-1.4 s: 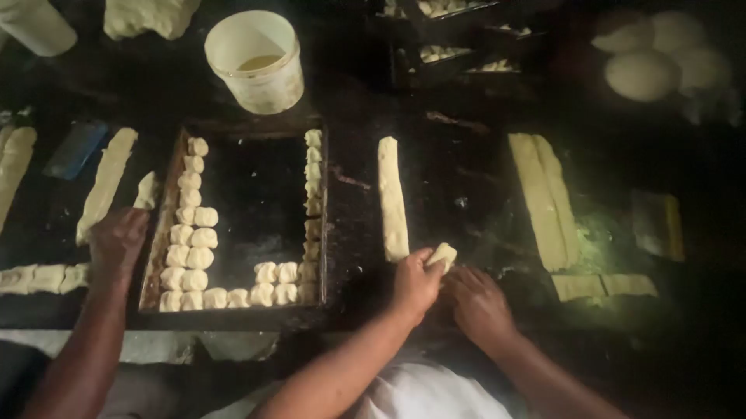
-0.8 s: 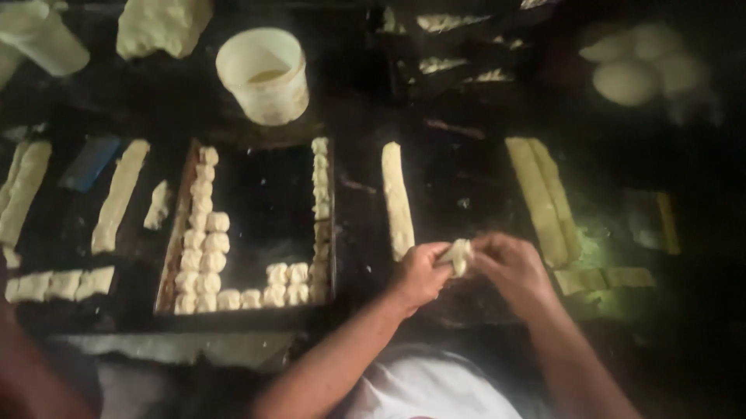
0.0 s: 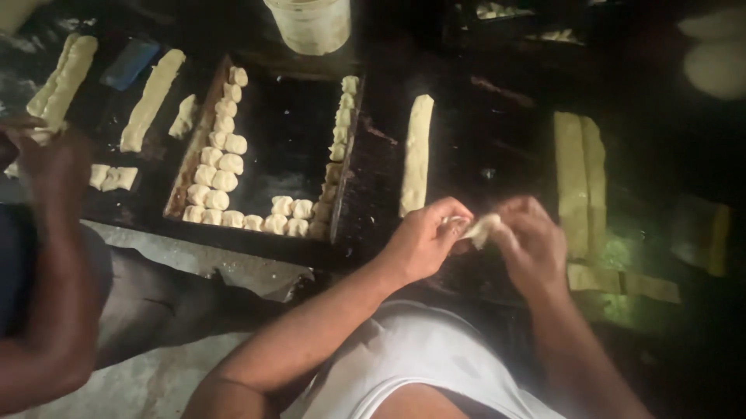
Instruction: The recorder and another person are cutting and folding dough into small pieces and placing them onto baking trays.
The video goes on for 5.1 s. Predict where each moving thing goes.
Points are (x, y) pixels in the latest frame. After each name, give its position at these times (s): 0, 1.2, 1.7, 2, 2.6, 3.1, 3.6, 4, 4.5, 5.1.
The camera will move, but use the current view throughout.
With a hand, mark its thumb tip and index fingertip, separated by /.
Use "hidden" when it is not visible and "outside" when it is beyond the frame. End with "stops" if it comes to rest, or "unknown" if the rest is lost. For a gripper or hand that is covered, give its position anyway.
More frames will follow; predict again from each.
small dough piece: (480, 228) (411, 223) (422, 221) (421, 214) (392, 241) (374, 219) (264, 210) (259, 206) (253, 201) (253, 201)
small dough piece: (594, 279) (594, 279) (594, 279) (594, 279) (594, 279) (594, 279) (594, 279) (594, 279) (585, 266) (460, 235)
left hand: (464, 222)/(463, 217) (415, 220)/(421, 215) (424, 223)/(433, 218) (424, 222)/(419, 202) (340, 229)/(335, 202) (249, 241)/(241, 224) (247, 215)/(241, 204) (305, 212)/(297, 206) (410, 227)/(412, 218) (447, 224)/(470, 229)
right hand: (482, 234)/(486, 229) (458, 297)/(446, 284) (452, 255)/(457, 222) (441, 236)/(438, 230) (417, 237)/(408, 229) (396, 222)/(397, 209) (296, 222)/(293, 191) (466, 225)/(473, 211) (600, 278)/(613, 267) (460, 268)/(468, 234)

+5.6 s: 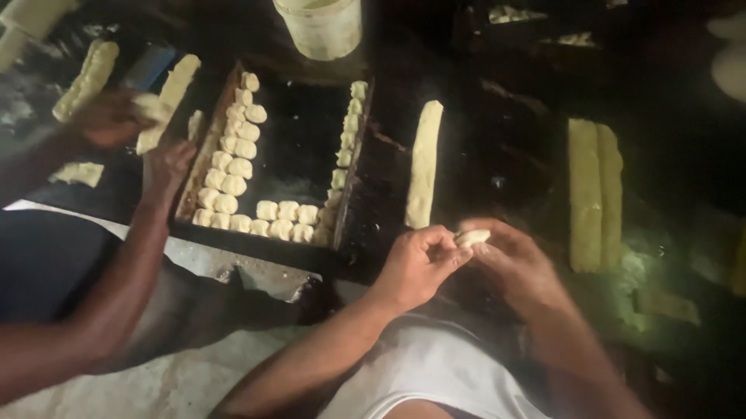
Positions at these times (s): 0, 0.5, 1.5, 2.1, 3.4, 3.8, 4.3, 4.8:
small dough piece: (472, 239) (446, 235) (415, 216) (413, 243) (257, 204) (261, 195) (271, 215) (244, 212)
left hand: (468, 250)/(452, 259) (449, 233)/(458, 226) (425, 216)/(428, 198) (421, 250)/(425, 242) (227, 263)/(222, 248) (232, 260)/(224, 247) (251, 250)/(238, 233) (283, 233)/(282, 225)
right hand: (480, 242)/(470, 219) (456, 267)/(466, 238) (458, 244)/(452, 219) (430, 225)/(420, 213) (290, 216)/(301, 184) (283, 207)/(279, 199) (291, 217)/(287, 208) (475, 263)/(469, 254)

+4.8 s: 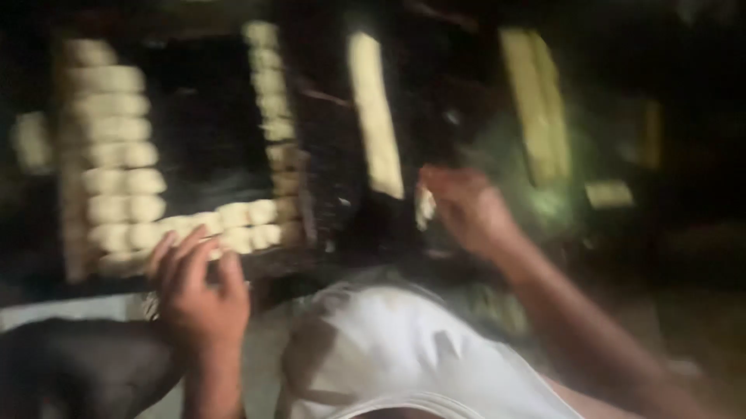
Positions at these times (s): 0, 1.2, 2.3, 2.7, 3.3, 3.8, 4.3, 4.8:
small dough piece: (608, 194) (370, 189) (422, 193) (413, 206) (436, 196) (396, 191) (328, 166) (371, 192)
left hand: (224, 250)/(217, 241) (376, 186)/(371, 175) (429, 197)/(424, 198) (412, 186)/(418, 184) (426, 214)/(411, 194) (415, 190)/(417, 183) (344, 161)/(325, 137) (379, 187)/(370, 164)
right hand: (441, 200)/(432, 193) (434, 198)/(429, 184) (429, 179)/(429, 176) (425, 209)/(423, 194) (436, 180)/(440, 169) (434, 200)/(429, 197) (438, 212)/(434, 200) (466, 183)/(472, 167)

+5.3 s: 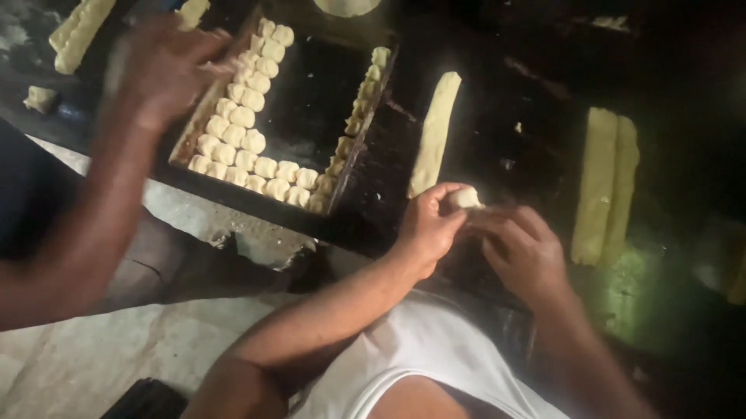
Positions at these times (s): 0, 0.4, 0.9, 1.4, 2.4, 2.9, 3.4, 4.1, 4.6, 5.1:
small dough piece: (464, 199) (438, 187) (447, 201) (439, 223) (376, 180) hidden hidden (344, 162) stops
long dough strip: (435, 134) (435, 134) (435, 134) (435, 134) (435, 134) (435, 134) (435, 134) (437, 138) (449, 223) (693, 273)
left hand: (467, 211)/(471, 192) (445, 194)/(441, 175) (444, 211)/(450, 186) (421, 212)/(411, 166) (342, 184)/(340, 170) (358, 179)/(359, 176) (379, 179)/(376, 165) (388, 231)/(389, 217) (438, 189)/(440, 166) (569, 242)/(568, 242)
right hand: (481, 236)/(485, 218) (480, 287)/(474, 260) (467, 229)/(464, 217) (442, 229)/(439, 214) (386, 183)/(382, 163) (489, 212)/(488, 196) (480, 255)/(479, 245) (472, 87)/(473, 76) (492, 247)/(491, 222) (726, 306)/outside

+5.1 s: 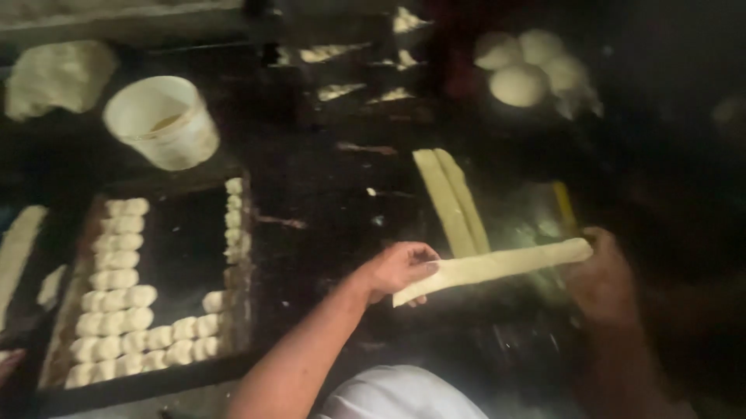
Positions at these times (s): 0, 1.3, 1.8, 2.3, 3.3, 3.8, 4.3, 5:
long dough strip: (494, 267) (494, 279) (485, 276) (479, 277) (467, 270) (416, 268) (403, 282) (441, 314)
yellow-handled dough scraper: (551, 209) (551, 209) (551, 209) (551, 209) (551, 209) (551, 209) (551, 209) (498, 271)
left hand: (436, 267)/(439, 266) (452, 286)/(451, 281) (450, 289)/(451, 283) (446, 296)/(447, 286) (439, 294)/(435, 288) (385, 295)/(389, 289) (362, 285)/(358, 276) (347, 341)/(344, 320)
right hand: (564, 259)/(582, 237) (546, 283)/(558, 261) (522, 282)/(531, 278) (501, 294)/(509, 278) (454, 307)/(459, 297) (406, 312)/(405, 303) (390, 322)/(394, 308) (433, 256)/(434, 230)

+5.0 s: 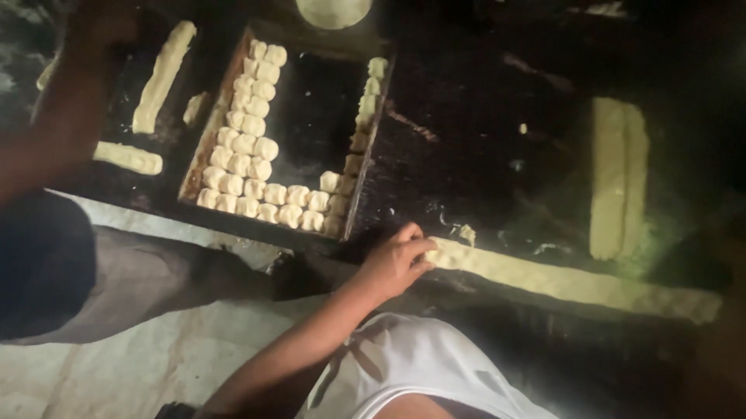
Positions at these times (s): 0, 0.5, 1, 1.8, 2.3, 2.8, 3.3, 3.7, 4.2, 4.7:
long dough strip: (571, 285) (578, 280) (587, 278) hidden hidden hidden hidden hidden hidden hidden
yellow-handled dough scraper: (626, 262) (555, 288) (531, 263) (659, 266) outside hidden hidden hidden hidden hidden
square dough piece: hidden hidden (469, 255) (469, 255) (464, 254) (451, 250) (485, 237) (393, 217) (418, 217) (455, 231)
left hand: (430, 266)/(434, 247) (444, 257)/(446, 236) (459, 249)/(461, 246) (455, 241)/(459, 233) (450, 247)/(451, 235) (445, 253)/(447, 243) (467, 225)/(462, 207) (388, 208)/(394, 201) (428, 237)/(433, 226) (450, 222)/(460, 218)
right hand: (542, 220)/(555, 194) (528, 279)/(553, 250) (531, 279)/(547, 257) (639, 283)/(655, 267) outside outside (495, 247)/(497, 229) (459, 233)/(457, 228) (433, 215)/(441, 190) (456, 255)/(456, 241)

